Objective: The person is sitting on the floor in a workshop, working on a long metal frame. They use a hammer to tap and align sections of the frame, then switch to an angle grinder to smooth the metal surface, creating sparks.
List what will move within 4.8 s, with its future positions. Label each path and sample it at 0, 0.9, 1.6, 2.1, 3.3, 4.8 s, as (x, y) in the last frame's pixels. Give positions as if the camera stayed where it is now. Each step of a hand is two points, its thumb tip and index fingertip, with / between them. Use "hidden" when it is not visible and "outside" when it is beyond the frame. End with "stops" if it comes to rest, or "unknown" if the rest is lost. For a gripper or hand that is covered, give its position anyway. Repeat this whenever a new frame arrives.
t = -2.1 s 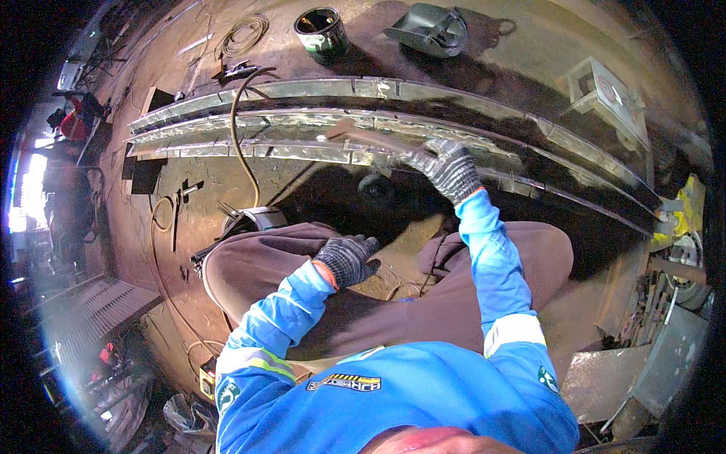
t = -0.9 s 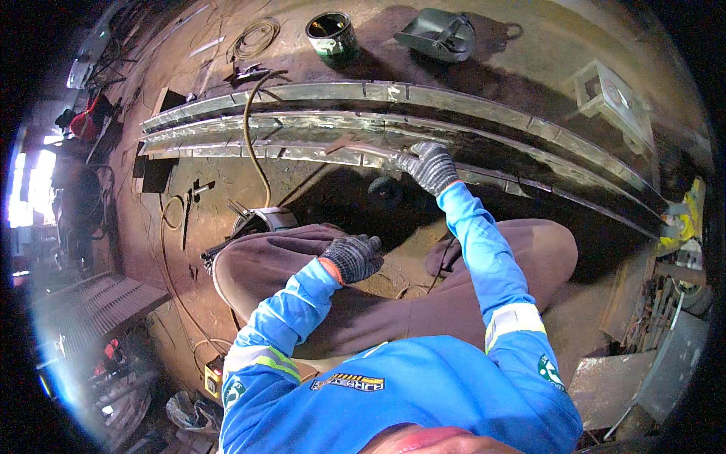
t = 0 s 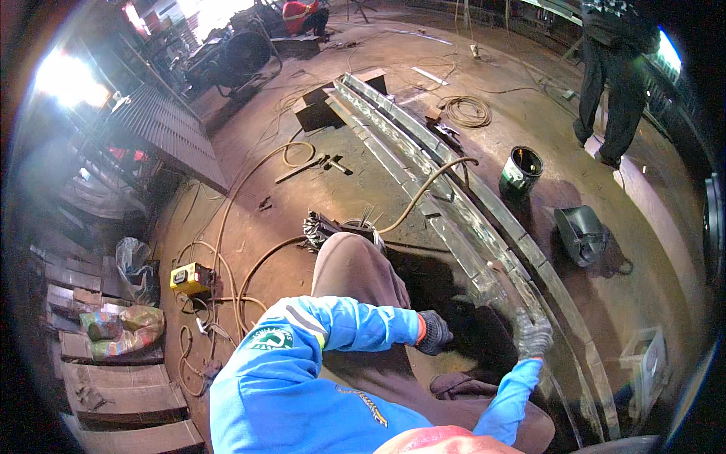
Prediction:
T-shaped metal chipping hammer: (507, 292) (505, 283) (514, 283) (509, 288) (557, 275) (541, 294)
right hand: (521, 311)/(523, 318) (512, 303)/(511, 315) (509, 310)/(514, 318) (513, 309)/(513, 322) (543, 307)/(547, 309) (532, 317)/(536, 324)

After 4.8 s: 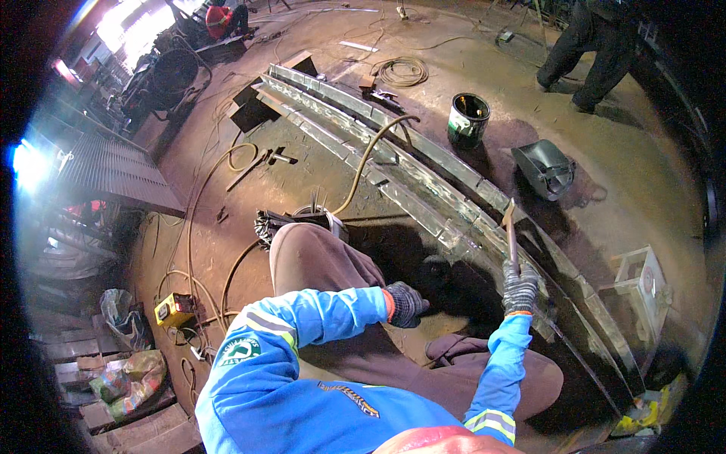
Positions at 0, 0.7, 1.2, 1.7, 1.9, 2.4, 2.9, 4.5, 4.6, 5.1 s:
T-shaped metal chipping hammer: (512, 238) (525, 227) (507, 239) (424, 238) (444, 253) (450, 269) (454, 284) (417, 194) (393, 199) (414, 205)
long welded metal frame: (433, 185) (433, 185) (433, 185) (456, 203) (455, 207) (467, 208) (464, 209) (447, 191) stops
left hand: (415, 323)/(417, 306) (412, 326)/(415, 309) (445, 307)/(451, 290) (430, 262)/(432, 253) (438, 277)/(439, 264) (441, 292)/(443, 281) (441, 304)/(447, 292) (441, 329)/(436, 319) (437, 330)/(432, 320) (436, 334)/(432, 322)
right hand: (507, 264)/(514, 271) (511, 256)/(524, 255) (483, 266)/(486, 274) (516, 262)/(536, 254) (515, 266)/(533, 258) (502, 282)/(525, 268) (496, 287)/(522, 273) (435, 212)/(449, 209) (417, 224)/(431, 212) (438, 226)/(453, 228)

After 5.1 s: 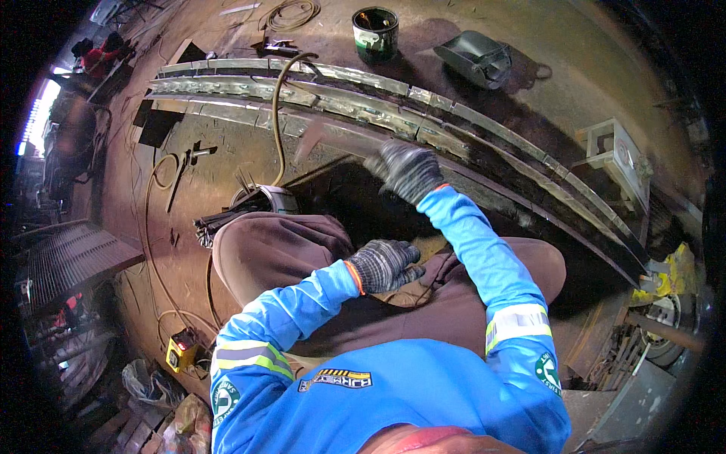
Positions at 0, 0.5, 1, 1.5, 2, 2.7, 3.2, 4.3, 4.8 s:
T-shaped metal chipping hammer: (340, 144) (419, 140) (415, 128) (417, 129) (415, 120) (428, 137) (419, 125) (417, 137) (414, 127)
right hand: (374, 157)/(392, 152) (435, 153)/(445, 153) (434, 152)/(439, 138) (441, 151)/(448, 135) (444, 145)/(450, 124) (448, 152)/(455, 136) (444, 146)/(450, 131) (437, 156)/(444, 139) (433, 149)/(444, 131)

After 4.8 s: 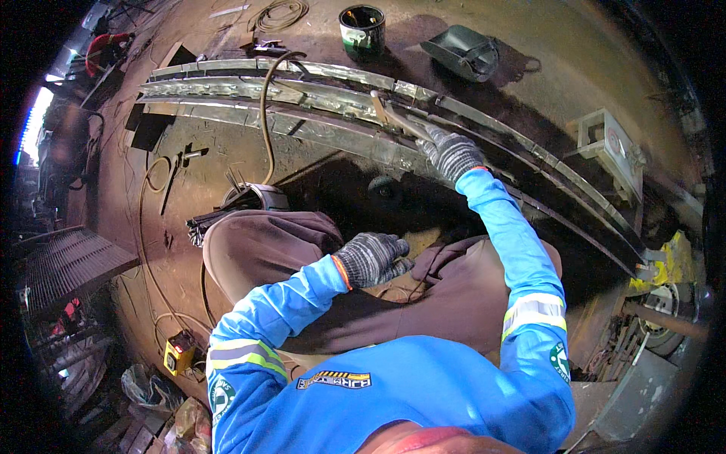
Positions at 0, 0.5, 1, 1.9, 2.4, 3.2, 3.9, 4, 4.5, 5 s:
T-shaped metal chipping hammer: (399, 120) (406, 106) (417, 132) (358, 105) (345, 88) (347, 87) (316, 100) (308, 80) (310, 79) (289, 102)
left hand: (408, 265)/(401, 254) (407, 266)/(400, 255) (409, 267)/(402, 255) (427, 273)/(425, 252) (426, 279)/(422, 254) (422, 246)/(417, 229) (423, 213)/(405, 199) (428, 216)/(411, 199) (431, 225)/(421, 202) (429, 221)/(420, 202)
right hand: (419, 141)/(430, 123) (423, 137)/(432, 119) (435, 152)/(443, 135) (376, 119)/(382, 108) (376, 109)/(380, 99) (368, 99)/(372, 92) (335, 106)/(344, 98) (331, 93)/(337, 85) (332, 97)/(339, 88) (312, 113)/(314, 97)

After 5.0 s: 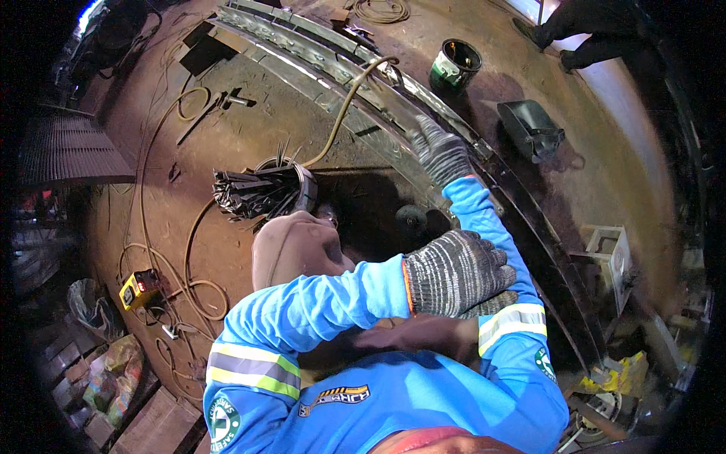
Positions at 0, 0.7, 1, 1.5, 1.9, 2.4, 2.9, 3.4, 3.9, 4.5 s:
T-shaped metal chipping hammer: (394, 109) (376, 126) (413, 84) (415, 119) (413, 108) (411, 170) (409, 160) (422, 159) (434, 195) (432, 215)
left hand: (498, 296)/(495, 277) (499, 304)/(497, 283) (503, 306)/(494, 286) (504, 313)/(495, 293) (498, 310)/(491, 290) (488, 325)/(491, 304) (479, 332)/(478, 312) (480, 319)/(484, 302) (451, 277)/(443, 266) (436, 263)/(433, 255)
right hand: (412, 133)/(418, 118) (404, 149)/(410, 136) (427, 121)/(426, 113) (432, 128)/(433, 128) (425, 125)/(426, 119) (443, 198)/(450, 180) (440, 191)/(450, 176) (442, 185)/(454, 175) (439, 219)/(446, 218) (410, 263)/(418, 252)

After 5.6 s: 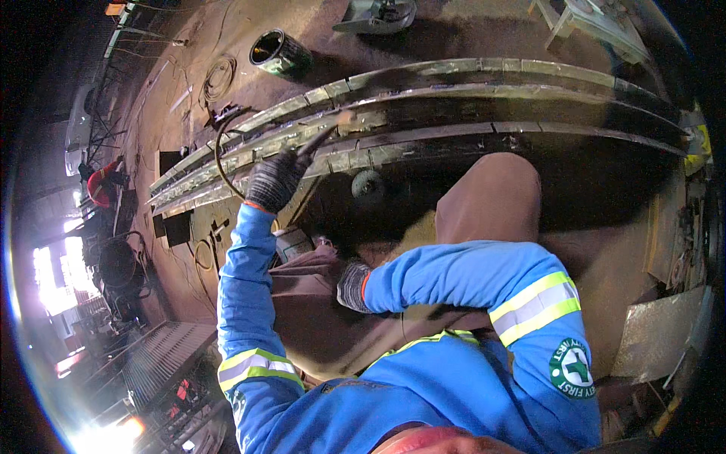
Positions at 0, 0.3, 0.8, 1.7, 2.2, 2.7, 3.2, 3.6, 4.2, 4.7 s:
T-shaped metal chipping hammer: (323, 134) (319, 147) (313, 146) (337, 150) (319, 144) (344, 110) (349, 110) (356, 127) (358, 125) (328, 96)
left hand: (304, 159)/(291, 163) (305, 163)/(292, 171) (305, 163)/(295, 171) (325, 185)/(327, 188) (369, 227)/(351, 201) (375, 254)/(367, 241) (382, 258)/(375, 241) (383, 257)/(378, 241) (390, 263)/(385, 242) (390, 264)/(381, 245)
right hand: (353, 297)/(353, 296) (352, 293)/(354, 291) (346, 289)/(352, 284) (317, 190)/(329, 193) (352, 162)/(354, 158) (378, 114)/(382, 99) (378, 117)/(385, 103) (382, 125)/(391, 107) (384, 127)/(391, 117) (368, 109)/(375, 103)

